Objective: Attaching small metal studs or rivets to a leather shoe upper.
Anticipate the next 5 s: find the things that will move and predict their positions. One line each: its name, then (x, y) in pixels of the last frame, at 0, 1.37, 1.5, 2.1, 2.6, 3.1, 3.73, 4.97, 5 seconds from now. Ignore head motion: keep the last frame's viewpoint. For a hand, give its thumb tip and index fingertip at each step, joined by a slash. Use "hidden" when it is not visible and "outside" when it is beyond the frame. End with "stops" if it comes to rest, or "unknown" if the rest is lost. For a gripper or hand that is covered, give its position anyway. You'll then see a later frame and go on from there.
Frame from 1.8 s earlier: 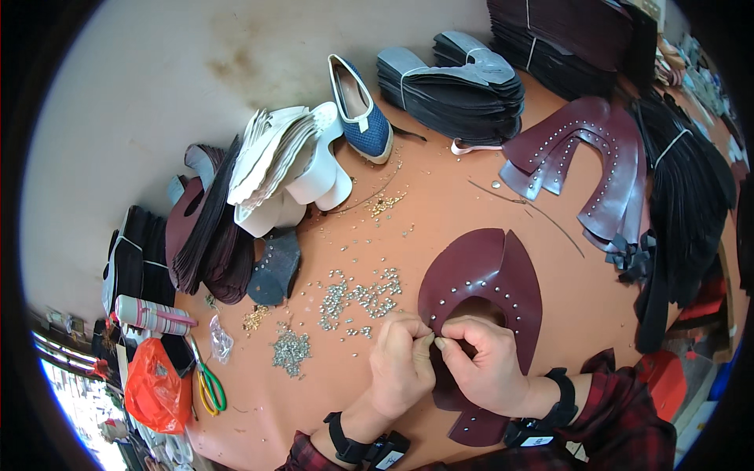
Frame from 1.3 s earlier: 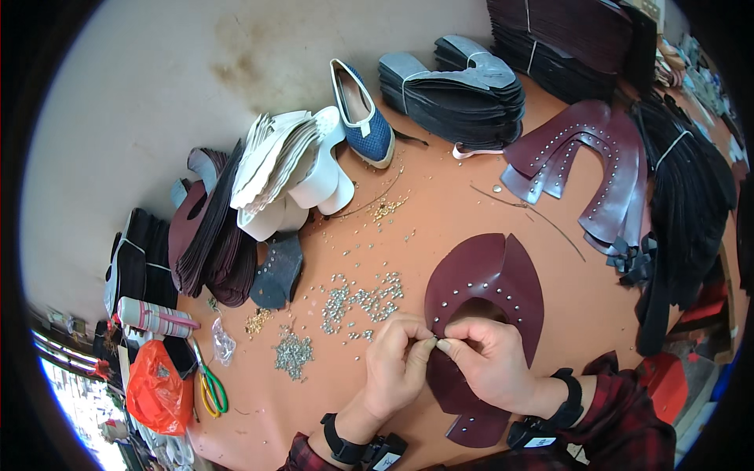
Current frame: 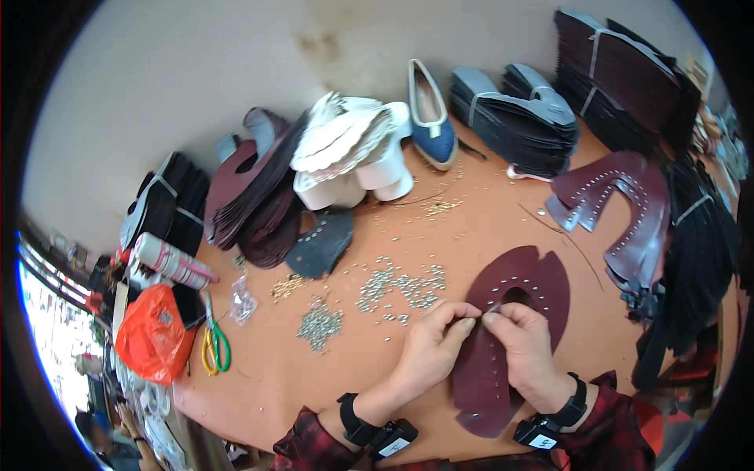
left hand: (463, 319)/(467, 313) (382, 316)/(380, 313) (370, 309)/(369, 309) (385, 308)/(384, 301) (384, 299)/(381, 296) (426, 316)/(424, 315) (457, 341)/(458, 337) (456, 344)/(452, 340) (456, 345)/(452, 340)
right hand: (488, 316)/(486, 317) (490, 316)/(483, 322) (490, 316)/(483, 321) (489, 319)/(486, 325) (490, 323)/(488, 328) (481, 323)/(479, 327) (470, 334)/(465, 334) (470, 345)/(475, 341) (471, 345)/(475, 341)

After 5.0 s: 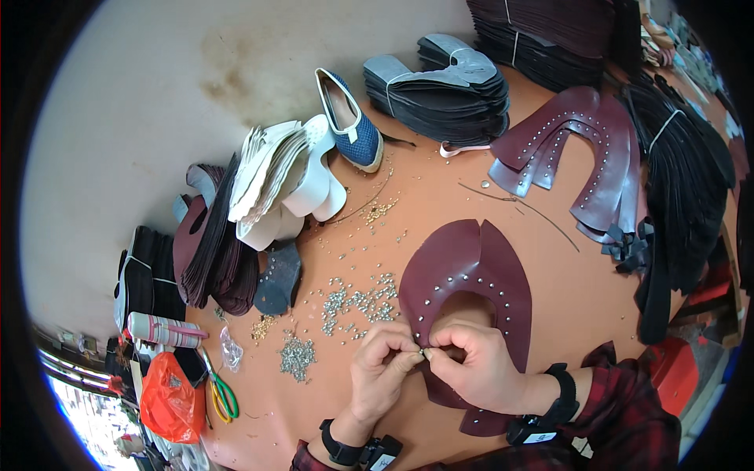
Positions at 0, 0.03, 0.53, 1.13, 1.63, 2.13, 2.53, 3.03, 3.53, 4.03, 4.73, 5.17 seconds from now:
burgundy leather shoe upper: (459, 273) (460, 273) (467, 278) (469, 278) (476, 277) (476, 277) (478, 276) (477, 278) (476, 275) (476, 277) (475, 276) (472, 273)
left hand: (420, 352)/(413, 349) (420, 352)/(413, 349) (421, 349)/(416, 346) (420, 341)/(414, 341) (421, 345)/(416, 347) (422, 344)/(418, 343) (423, 342)/(418, 343) (426, 340)/(418, 338) (422, 341)/(416, 341) (419, 343)/(416, 340) (424, 344)/(420, 340) (420, 343)/(417, 333)

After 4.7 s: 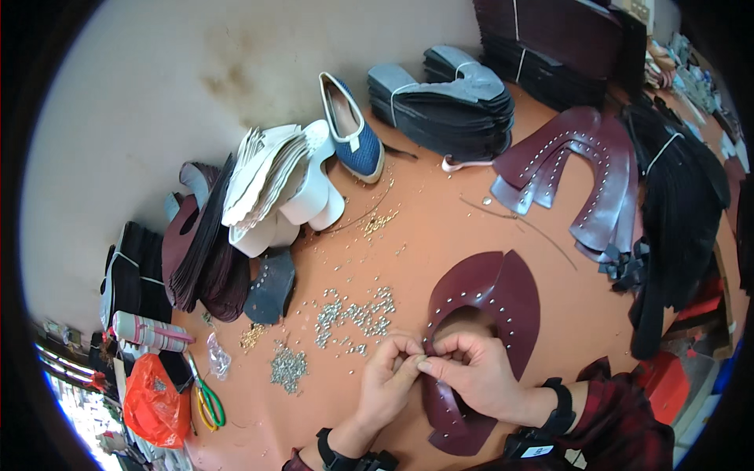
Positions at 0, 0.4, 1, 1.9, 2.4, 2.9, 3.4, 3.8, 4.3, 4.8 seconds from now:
burgundy leather shoe upper: (476, 291) (473, 287) (453, 294) (456, 296) (452, 289) (454, 290) (458, 289) (464, 287) (469, 281) (474, 286)
left hand: (422, 357)/(418, 353) (418, 357)/(416, 347) (438, 352)/(433, 339) (412, 345)/(408, 335) (331, 338)/(329, 333) (327, 336)/(325, 332) (334, 338)/(332, 332) (337, 334)/(331, 330) (363, 343)/(355, 342) (412, 361)/(413, 357)
right hand: (425, 361)/(427, 356) (428, 356)/(425, 355) (446, 342)/(444, 336) (456, 330)/(447, 323) (452, 325)/(445, 326) (454, 327)/(444, 333) (460, 325)/(447, 330) (440, 351)/(438, 339) (437, 338)/(432, 339) (429, 352)/(426, 356)

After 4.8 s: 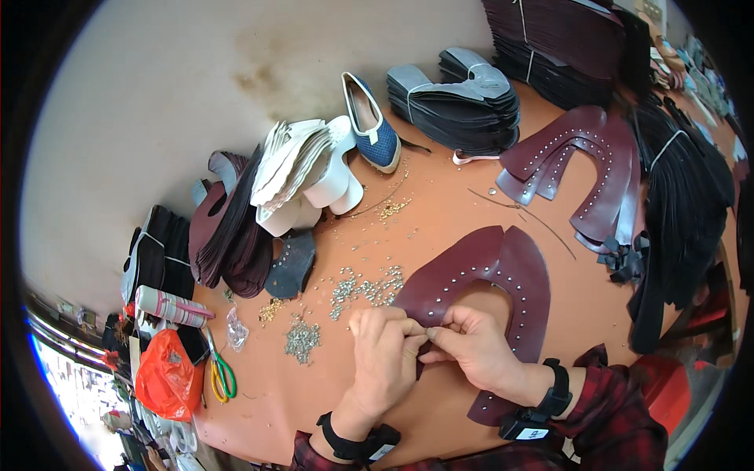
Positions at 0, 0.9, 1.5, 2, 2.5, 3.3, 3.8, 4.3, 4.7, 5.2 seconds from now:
left hand: (417, 332)/(417, 327) (422, 334)/(417, 332) (421, 335)/(417, 333) (425, 335)/(419, 332) (425, 333)/(419, 327) (422, 331)/(418, 330) (423, 334)/(419, 332) (421, 328)/(420, 324) (322, 302)/(318, 294) (353, 318)/(351, 311)
right hand: (432, 325)/(430, 329) (430, 337)/(429, 340) (432, 339)/(429, 339) (431, 339)/(431, 340) (433, 336)/(432, 337) (433, 336)/(435, 338) (431, 338)/(434, 342) (434, 332)/(435, 334) (450, 320)/(442, 319) (455, 317)/(447, 314)

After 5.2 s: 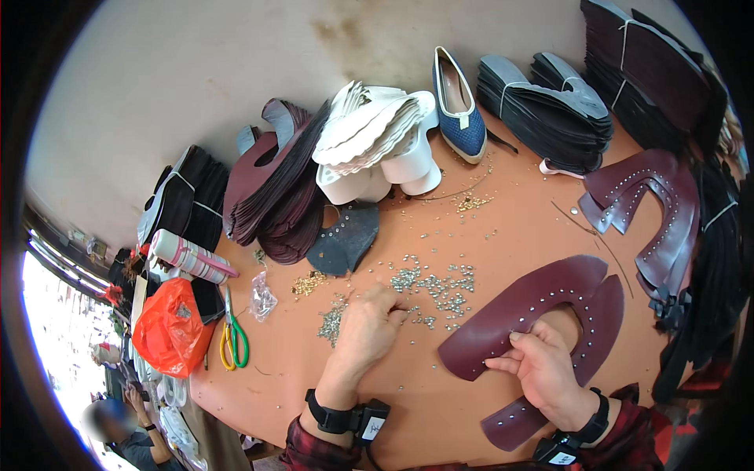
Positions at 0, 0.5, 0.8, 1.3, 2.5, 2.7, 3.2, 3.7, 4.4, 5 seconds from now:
burgundy leather shoe upper: (549, 292) (549, 294) (547, 290) (562, 287) (559, 294) (561, 299) stops
small silver stud: hidden hidden hidden (498, 336) (488, 343) stops
left hand: (401, 312)/(401, 305) (412, 317)/(404, 310) (409, 313)/(401, 307) (487, 337)/(490, 334) (484, 341)/(482, 337) stops
right hand: (516, 334)/(508, 329) (513, 337)/(504, 334) (506, 335)/(502, 339) (501, 333)/(496, 333) (493, 349)/(495, 354) stops

